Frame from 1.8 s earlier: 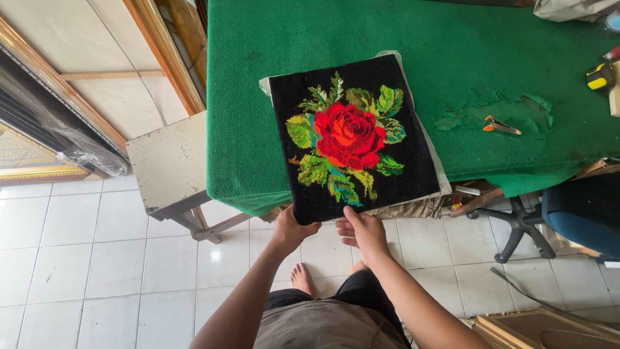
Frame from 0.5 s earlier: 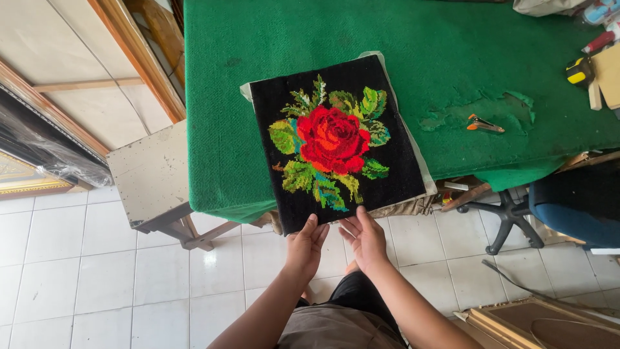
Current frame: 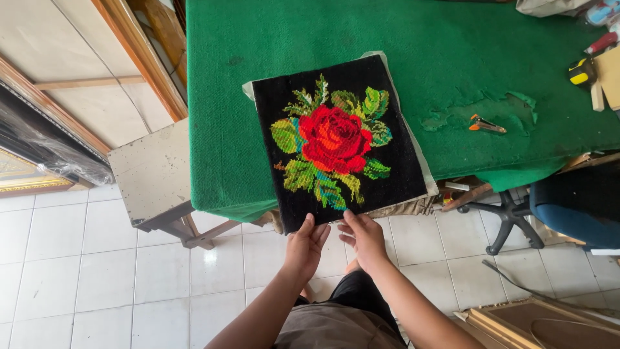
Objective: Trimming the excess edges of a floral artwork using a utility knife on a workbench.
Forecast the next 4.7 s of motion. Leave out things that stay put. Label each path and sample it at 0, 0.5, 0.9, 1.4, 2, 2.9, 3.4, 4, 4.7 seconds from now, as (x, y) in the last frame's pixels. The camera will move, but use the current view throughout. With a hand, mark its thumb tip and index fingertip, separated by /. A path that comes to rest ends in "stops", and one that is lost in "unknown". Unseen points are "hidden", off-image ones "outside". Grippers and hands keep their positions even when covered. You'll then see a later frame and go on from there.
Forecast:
small orange and silver hand tool: (486, 125) (486, 125) (486, 125) (486, 125) (486, 125) (482, 120) (402, 187) (340, 242) (335, 235)
left hand: (311, 215)/(316, 220) (312, 218)/(314, 219) (311, 214)/(315, 212) (311, 212)/(317, 210) (312, 209)/(317, 203) (314, 205)/(309, 191) (314, 205)/(316, 196) (311, 211)/(321, 212) (311, 208)/(321, 212)
right hand: (345, 211)/(345, 217) (337, 210)/(339, 220) (347, 207)/(347, 209) (348, 199)/(349, 202) (349, 209)/(341, 213) (482, 125)/(487, 116) (404, 192)/(395, 187) (337, 219)/(330, 224) (330, 211)/(329, 220)

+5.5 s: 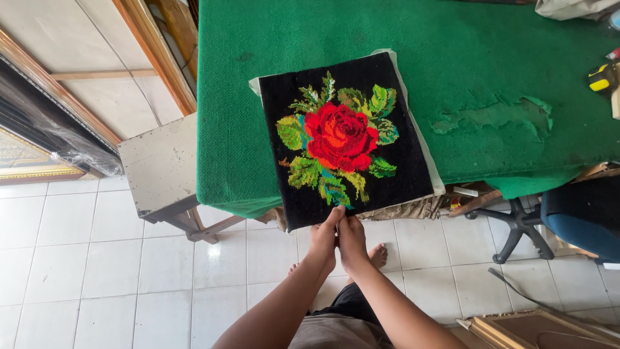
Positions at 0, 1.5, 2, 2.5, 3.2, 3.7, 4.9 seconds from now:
black embroidered rose artwork: (344, 141) (357, 128) (364, 126) (362, 128) stops
small orange and silver hand tool: hidden (426, 200) (434, 186) (382, 226) (371, 221) (371, 217) (370, 215)
left hand: (343, 210)/(343, 211) (314, 232)/(317, 235) (321, 223)/(318, 223) (330, 224)/(333, 229) (333, 202)/(331, 213) (336, 203)/(332, 204) (339, 208)/(335, 219)
right hand: (342, 211)/(337, 221) (414, 182)/(409, 187) (416, 173)/(427, 174) (362, 211)/(363, 221) (349, 209)/(353, 216) stops

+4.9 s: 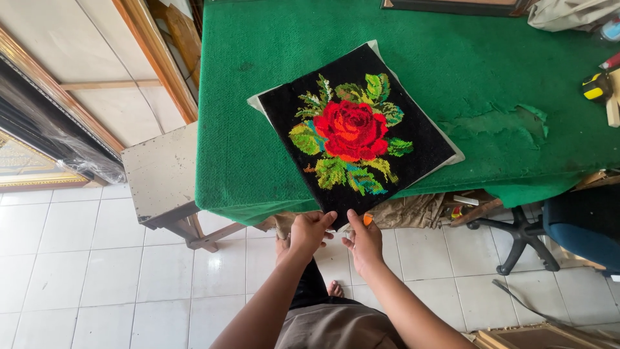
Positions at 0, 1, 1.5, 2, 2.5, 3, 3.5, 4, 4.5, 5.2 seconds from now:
black embroidered rose artwork: (354, 134) (353, 134) (353, 134) (353, 133) (353, 133) (353, 133) (354, 132) (353, 133) (351, 134) (314, 141)
small orange and silver hand tool: (365, 221) (351, 231) (352, 238) (347, 235) (347, 235) (346, 232) (359, 230) (373, 228) (392, 210) (414, 231)
left hand: (335, 214)/(332, 225) (338, 210)/(319, 215) (337, 212)/(319, 212) (335, 212)/(318, 213) (335, 212)/(319, 212) (342, 200)/(329, 215) (343, 208)/(342, 221) (341, 241)/(343, 235) (335, 213)/(330, 217) (302, 224)/(302, 221)
right hand: (346, 212)/(353, 222) (341, 212)/(351, 219) (351, 221)/(349, 231) (339, 214)/(343, 223) (339, 213)/(341, 221) (340, 210)/(338, 220) (340, 210)/(339, 222) (366, 212)/(367, 224) (381, 194)/(382, 202) (404, 219)/(406, 217)

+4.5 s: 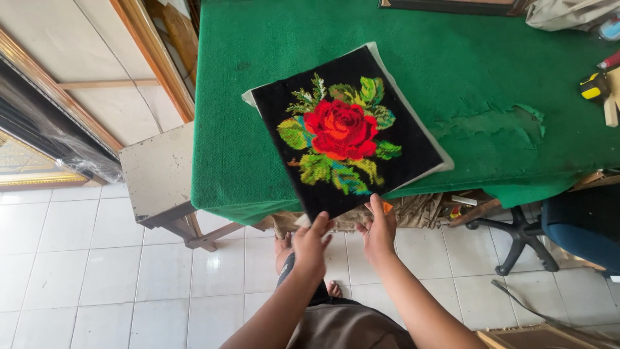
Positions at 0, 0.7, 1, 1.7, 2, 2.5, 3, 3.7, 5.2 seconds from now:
black embroidered rose artwork: (344, 134) (308, 141) (309, 142) (310, 145) (311, 145) (312, 145) (310, 146) (308, 146) (306, 153)
small orange and silver hand tool: (385, 209) (407, 231) (405, 226) (395, 228) (401, 217) (403, 218) (397, 223) (392, 237) (377, 238)
left hand: (329, 213)/(324, 217) (294, 224)/(296, 221) (339, 223)/(322, 206) (342, 225)/(328, 213) (334, 206)/(325, 216) (341, 228)/(333, 229) (321, 224)/(315, 226) (317, 207)/(319, 217) (327, 213)/(324, 226)
right hand: (373, 194)/(375, 202) (397, 219)/(400, 217) (382, 224)/(396, 208) (380, 230)/(383, 219) (383, 210)/(383, 211) (383, 209)/(386, 215) (379, 225)/(384, 215) (375, 233)/(378, 227) (358, 216)/(358, 227)

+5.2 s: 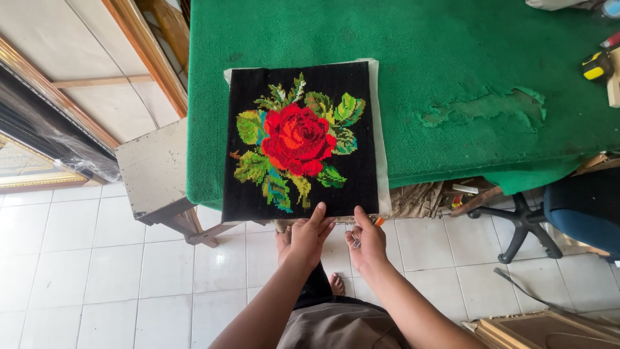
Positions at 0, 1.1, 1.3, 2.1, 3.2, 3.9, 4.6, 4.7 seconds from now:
small orange and silver hand tool: (374, 226) (378, 221) (379, 221) (379, 222) (388, 221) (344, 231) (344, 226) (344, 225)
left hand: (323, 203)/(321, 216) (342, 225)/(336, 230) (312, 201)/(293, 173) (329, 211)/(327, 217) (317, 198)/(322, 204) (317, 196)/(316, 205) stops
right hand: (354, 205)/(355, 215) (361, 200)/(357, 212) (361, 200)/(356, 210) (362, 201)/(360, 211) (376, 201)/(372, 214) (345, 206)/(342, 216) (340, 195)/(342, 211) (339, 194)/(343, 209)

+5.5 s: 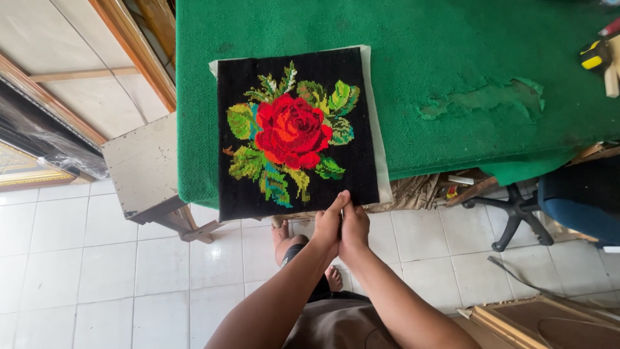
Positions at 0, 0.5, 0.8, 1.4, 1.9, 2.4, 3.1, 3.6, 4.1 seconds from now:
small orange and silver hand tool: (351, 226) (354, 227) (385, 209) (391, 210) (392, 205) (395, 206) (374, 234) (365, 220) (367, 217)
left hand: (350, 193)/(339, 210) (326, 191)/(325, 203) (309, 198)/(338, 233) (353, 220)/(359, 173) (360, 225)/(378, 180) (368, 215)/(357, 230) (343, 198)/(345, 194) stops
right hand: (330, 192)/(334, 205) (345, 197)/(349, 208) (367, 191)/(368, 205) (375, 194)/(366, 200) (374, 187)/(374, 201) (376, 186)/(377, 196) (369, 211)/(367, 216) (362, 193)/(362, 205) (362, 190)/(366, 203)

